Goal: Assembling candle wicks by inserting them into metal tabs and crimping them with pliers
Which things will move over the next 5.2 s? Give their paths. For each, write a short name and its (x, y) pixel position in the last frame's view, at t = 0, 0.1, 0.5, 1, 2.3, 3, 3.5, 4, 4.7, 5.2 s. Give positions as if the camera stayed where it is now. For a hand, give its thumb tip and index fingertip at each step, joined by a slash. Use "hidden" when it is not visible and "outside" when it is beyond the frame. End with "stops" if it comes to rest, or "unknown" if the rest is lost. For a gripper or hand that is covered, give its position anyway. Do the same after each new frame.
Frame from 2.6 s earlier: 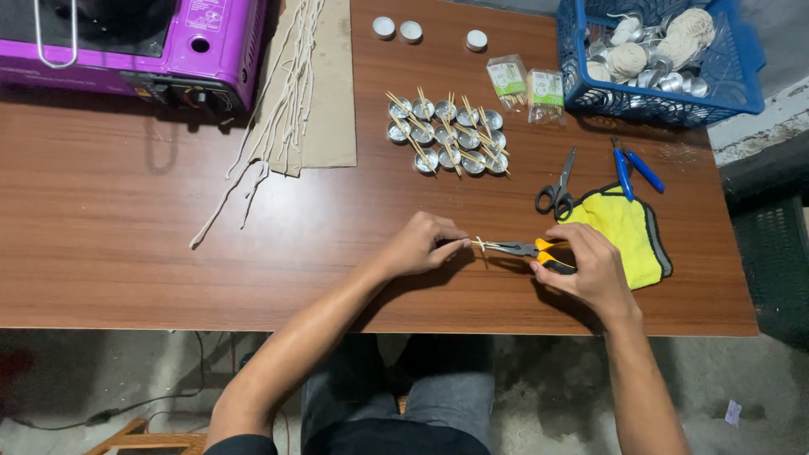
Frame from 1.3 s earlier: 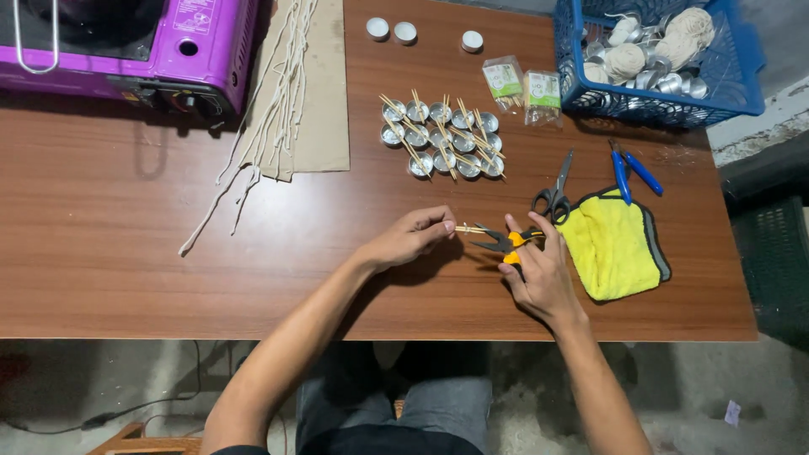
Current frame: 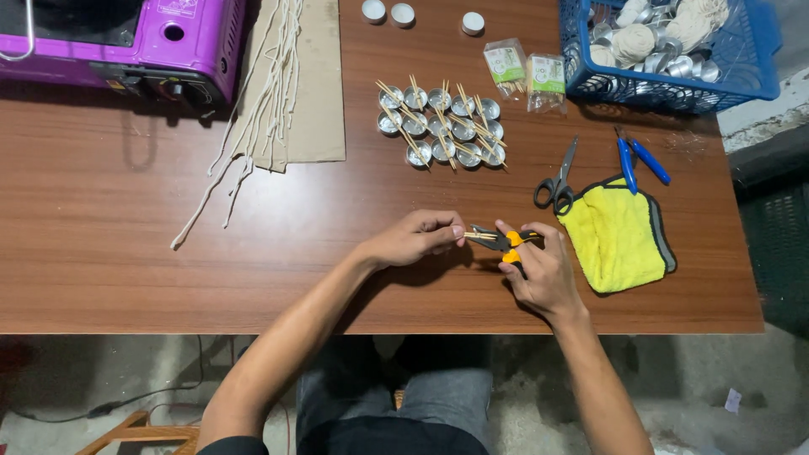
orange and black needle-nose pliers: (508, 245) (508, 245) (509, 247) (510, 250) (513, 253) (515, 250) (500, 252) (500, 254) (490, 243) (479, 235)
toothpick pair with wick: (479, 235) (479, 236) (480, 237) (483, 240) (488, 243) (489, 238) (481, 229) (469, 206) (472, 213) (464, 203)
left hand: (464, 229)/(459, 244) (465, 230)/(460, 245) (465, 233)/(462, 247) (468, 236)/(465, 251) (473, 239)/(472, 253) (473, 236)/(473, 250) (462, 231)/(465, 240) (450, 212)/(456, 220) (456, 218)/(458, 224) (450, 210)/(451, 217)
right hand: (496, 266)/(502, 235) (496, 266)/(502, 237) (497, 267)/(515, 259) (496, 265)/(525, 224) (499, 263)/(516, 243) (503, 265)/(523, 263) (498, 277)/(488, 265) (502, 289)/(488, 282) (491, 264)/(483, 268) (470, 255)/(470, 238)

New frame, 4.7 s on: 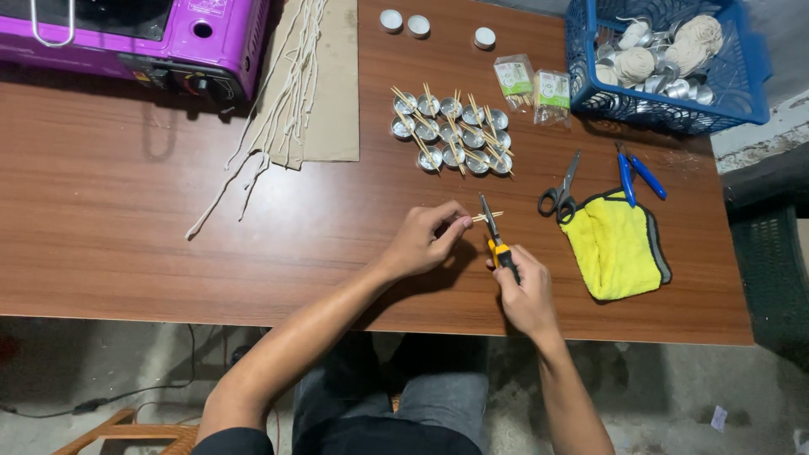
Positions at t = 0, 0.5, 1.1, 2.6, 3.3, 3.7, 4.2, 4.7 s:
orange and black needle-nose pliers: (498, 246) (487, 239) (480, 238) (483, 246) (484, 247) (550, 237) (633, 240) (622, 239)
toothpick pair with wick: (484, 216) (476, 207) (470, 210) (471, 208) (470, 206) (467, 205) (466, 206) (470, 212)
left hand: (469, 221)/(469, 227) (461, 213)/(462, 221) (456, 208)/(453, 221) (460, 205)/(451, 225) (459, 203)/(450, 224) (453, 201)/(443, 224) (454, 200)/(438, 225) (457, 207)/(451, 228)
right hand: (498, 267)/(491, 271) (478, 258)/(477, 243) (473, 269)/(470, 257) (479, 274)/(457, 260) (483, 277)/(456, 255) (539, 261)/(529, 239) (621, 245)/(645, 235) (553, 231)/(550, 217)

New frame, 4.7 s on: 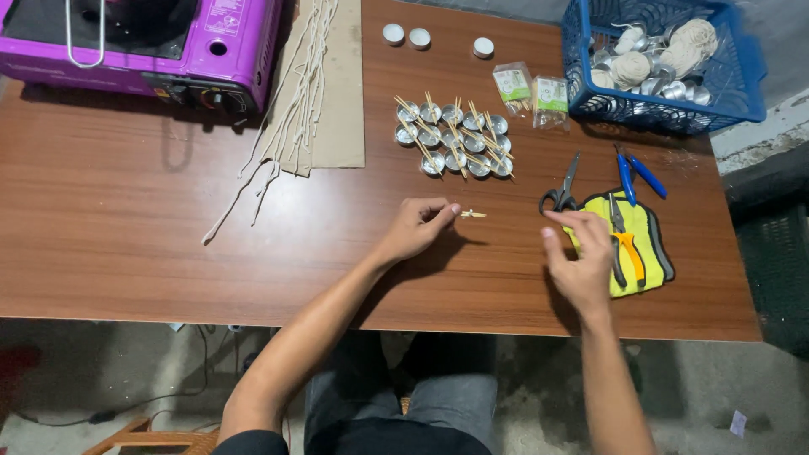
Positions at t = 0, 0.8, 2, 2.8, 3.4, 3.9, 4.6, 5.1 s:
toothpick pair with wick: (470, 214) (455, 192) (420, 167) (424, 172) (446, 195) (447, 193) (450, 195) (433, 194)
left hand: (458, 209)/(452, 229) (436, 187)/(436, 211) (405, 166)/(404, 194) (412, 164)/(413, 188) (432, 186)/(425, 208) (431, 184)/(430, 206) (403, 173)/(415, 195) (332, 151)/(350, 174)
right hand: (552, 230)/(548, 217) (470, 201)/(472, 188) (624, 68)/(627, 70) (447, 213)/(441, 206) (459, 197)/(454, 188) (461, 198)/(459, 195) (469, 206)/(473, 190) (431, 210)/(450, 192)

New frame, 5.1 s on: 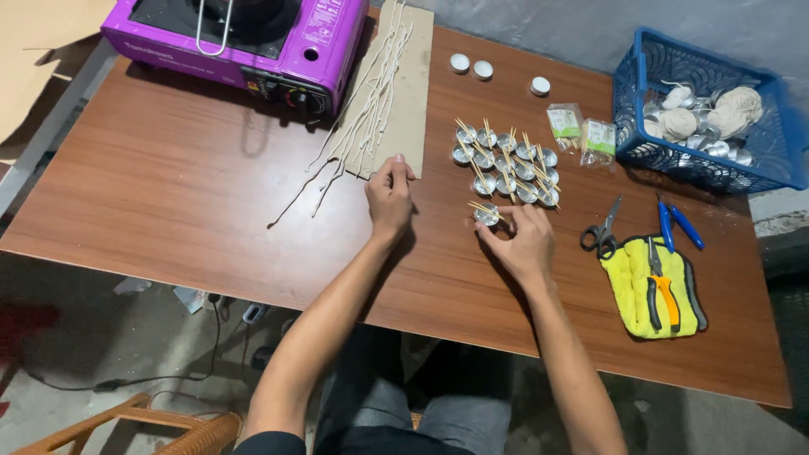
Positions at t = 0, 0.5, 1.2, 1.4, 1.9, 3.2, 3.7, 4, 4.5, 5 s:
toothpick pair with wick: (487, 211) (451, 179) (461, 170) stops
aluminium tealight cup: (487, 216) (454, 186) (462, 177) stops
black-handled scissors: (604, 231) (604, 231) (604, 231) (604, 231) (604, 231) (608, 226) (616, 230) (629, 239) (597, 264) (592, 265)
left hand: (401, 158)/(413, 181) (410, 169)/(416, 179) (451, 196)/(437, 187) (452, 194)/(439, 184) (453, 192)/(440, 182) (363, 160)/(359, 160) (357, 156)/(352, 152) (362, 156)/(350, 154) (351, 149)/(349, 150) (340, 149)/(341, 145)
right hand: (479, 226)/(499, 212) (445, 197)/(467, 188) (528, 281)/(532, 280) (516, 285)/(526, 281) (515, 285)/(525, 281) (591, 229)/(610, 238) (608, 241)/(619, 237) (623, 259)/(634, 252) (593, 286)/(601, 279) (591, 286)/(601, 279)

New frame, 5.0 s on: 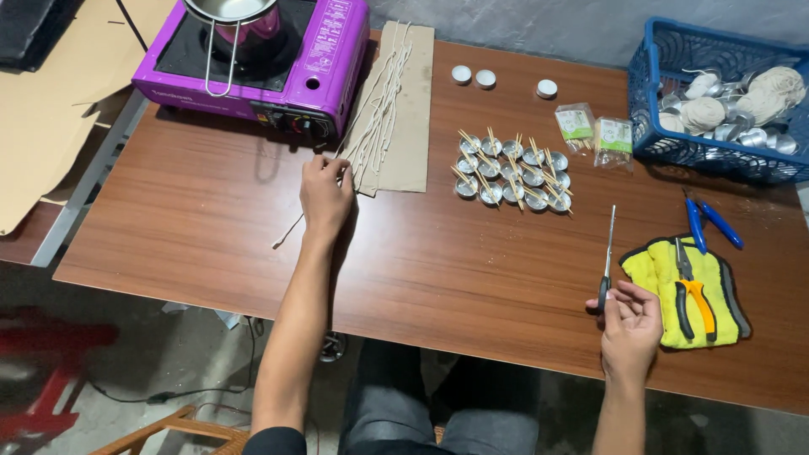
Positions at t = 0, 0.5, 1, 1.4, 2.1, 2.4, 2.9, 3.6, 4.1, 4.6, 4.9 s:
black-handled scissors: (607, 272) (609, 272) (646, 272) (678, 264) (678, 238) stops
short white wick piece: hidden hidden (376, 184) (411, 183) (416, 197) (476, 258) (474, 255) (476, 257) (463, 243) (456, 233) (456, 232)
left hand: (347, 169)/(348, 165) (360, 161)/(356, 161) (370, 164)/(372, 164) (410, 184)/(406, 183) (416, 199)/(414, 188) (471, 259)/(461, 251) (473, 260)/(459, 255) (478, 262)/(465, 255) (472, 246)/(466, 239) (468, 237)/(461, 236) (468, 239)/(463, 237)
right hand: (610, 294)/(621, 286) (612, 294)/(623, 287) (639, 290)/(653, 290) (675, 279)/(683, 282) (677, 246)/(682, 247) (509, 273)/(509, 258) (480, 261)/(477, 258) (488, 258)/(481, 254) (576, 236)/(576, 234) (594, 160)/(588, 154) (585, 157)/(584, 137)

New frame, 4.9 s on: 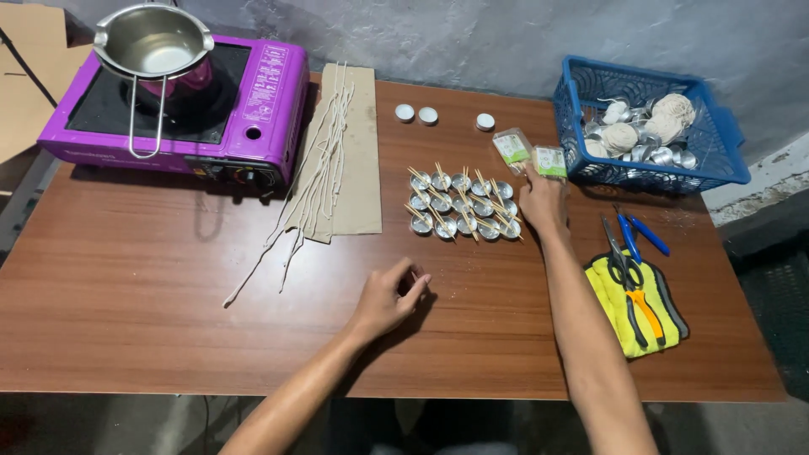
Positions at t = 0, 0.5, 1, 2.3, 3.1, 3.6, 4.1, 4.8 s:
pair of wooden toothpicks: hidden (523, 173) (522, 172) (449, 293) (446, 282) (455, 282) stops
left hand: (429, 281)/(423, 279) (427, 281)/(420, 282) (428, 279)/(422, 279) (431, 287)/(436, 280) (433, 279)/(430, 267) (444, 281)/(446, 276) (443, 282)/(445, 275) (447, 288)/(453, 282)
right hand: (526, 185)/(523, 166) (533, 187)/(531, 187) (528, 182)/(529, 182) (456, 308)/(462, 296) (459, 285)/(454, 286) (467, 284)/(468, 286) (462, 284)/(461, 282) (470, 284)/(467, 286)

